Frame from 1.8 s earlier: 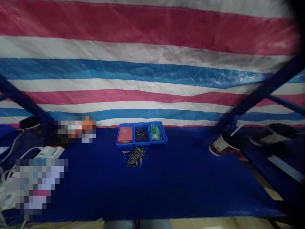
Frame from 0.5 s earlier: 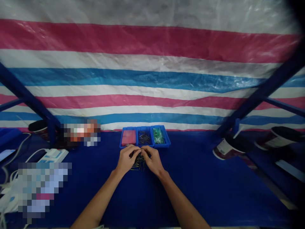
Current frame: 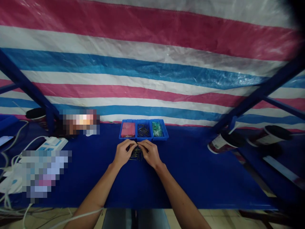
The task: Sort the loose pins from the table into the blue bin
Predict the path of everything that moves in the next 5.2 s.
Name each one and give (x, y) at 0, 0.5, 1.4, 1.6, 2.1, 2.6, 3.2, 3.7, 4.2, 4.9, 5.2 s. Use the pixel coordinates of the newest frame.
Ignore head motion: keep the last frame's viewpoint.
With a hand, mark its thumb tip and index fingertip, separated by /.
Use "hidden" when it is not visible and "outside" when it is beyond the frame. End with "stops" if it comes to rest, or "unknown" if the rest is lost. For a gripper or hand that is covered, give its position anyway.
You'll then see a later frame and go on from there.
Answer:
thin metal pin: (138, 143) (139, 144) (138, 145) (138, 145) (140, 143) (155, 132) hidden hidden hidden hidden hidden
thin metal pin: (148, 147) (148, 147) (148, 147) (148, 147) (148, 147) (148, 147) (148, 147) (149, 151) (138, 144) (138, 145) (138, 146)
left hand: (136, 145)/(136, 146) (136, 145)/(137, 147) (136, 145)/(137, 148) (136, 145)/(136, 149) (134, 144)/(134, 149) (130, 141)/(130, 146) (132, 141)/(132, 146) (133, 142)/(134, 145) (135, 144)/(136, 147) stops
right hand: (140, 146)/(136, 144) (141, 146)/(136, 145) (140, 145)/(137, 146) (141, 145)/(138, 145) (142, 142)/(139, 143) (156, 133)/(152, 132) (149, 148)/(147, 143) (152, 149)/(153, 151) (138, 144)/(136, 145) (140, 146)/(136, 146) (140, 146)/(137, 147)

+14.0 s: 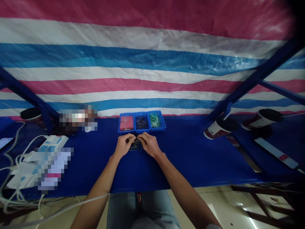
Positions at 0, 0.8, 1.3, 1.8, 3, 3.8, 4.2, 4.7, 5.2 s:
thin metal pin: hidden hidden hidden hidden (147, 142) (138, 139) (144, 158) (143, 158) (146, 149)
right hand: (139, 138)/(137, 138) (139, 139)/(137, 139) (139, 138)/(137, 139) (139, 138)/(137, 138) (151, 142)/(150, 143) (140, 140)/(138, 140) (141, 139)/(139, 139) (140, 159)/(149, 157) (147, 149)/(151, 150)

